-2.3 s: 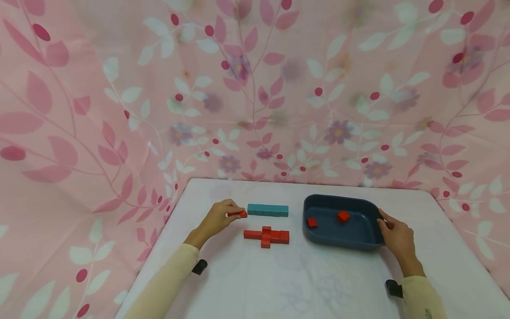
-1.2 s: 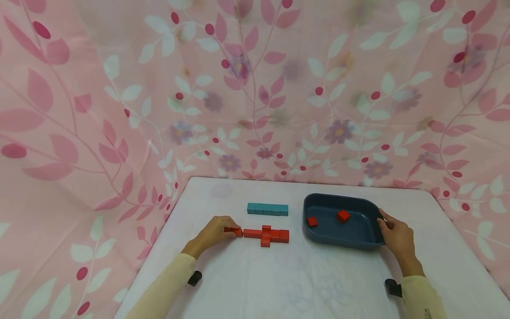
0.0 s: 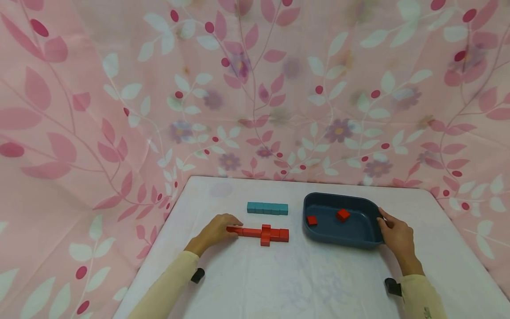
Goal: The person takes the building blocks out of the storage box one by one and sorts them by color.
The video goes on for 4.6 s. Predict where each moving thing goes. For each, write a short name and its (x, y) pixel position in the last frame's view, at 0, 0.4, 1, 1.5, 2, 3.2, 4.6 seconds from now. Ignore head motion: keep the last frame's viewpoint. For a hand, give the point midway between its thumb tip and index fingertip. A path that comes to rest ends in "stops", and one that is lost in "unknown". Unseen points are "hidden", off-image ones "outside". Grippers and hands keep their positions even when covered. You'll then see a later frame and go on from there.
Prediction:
red cube block: (343, 214) (343, 214) (343, 214) (343, 214) (343, 214) (341, 223) (308, 207)
left hand: (239, 232) (251, 221) (301, 203) (333, 205) (362, 215) (342, 226) (311, 209)

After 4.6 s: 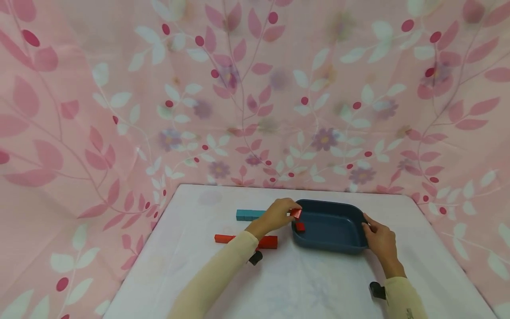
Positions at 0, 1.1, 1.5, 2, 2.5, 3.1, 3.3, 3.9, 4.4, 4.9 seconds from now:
red cube block: (296, 213) (233, 215) (219, 223) (205, 229) (210, 234) stops
left hand: (298, 215) (235, 217) (219, 224) (205, 231) (209, 235) (212, 237) (212, 237) (228, 218) (262, 217) (301, 222)

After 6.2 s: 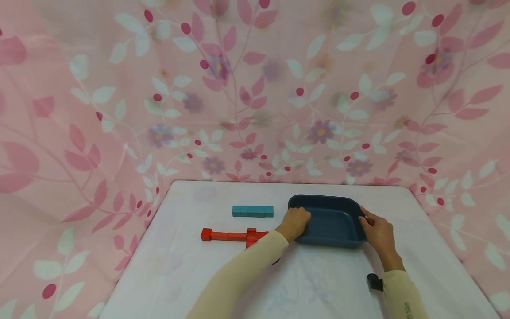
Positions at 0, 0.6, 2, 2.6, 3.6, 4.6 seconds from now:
small red block: hidden (307, 216) (245, 204) (205, 211) (197, 236) (197, 237)
left hand: (305, 223) (309, 216) (246, 207) (205, 212) (196, 238) (199, 240)

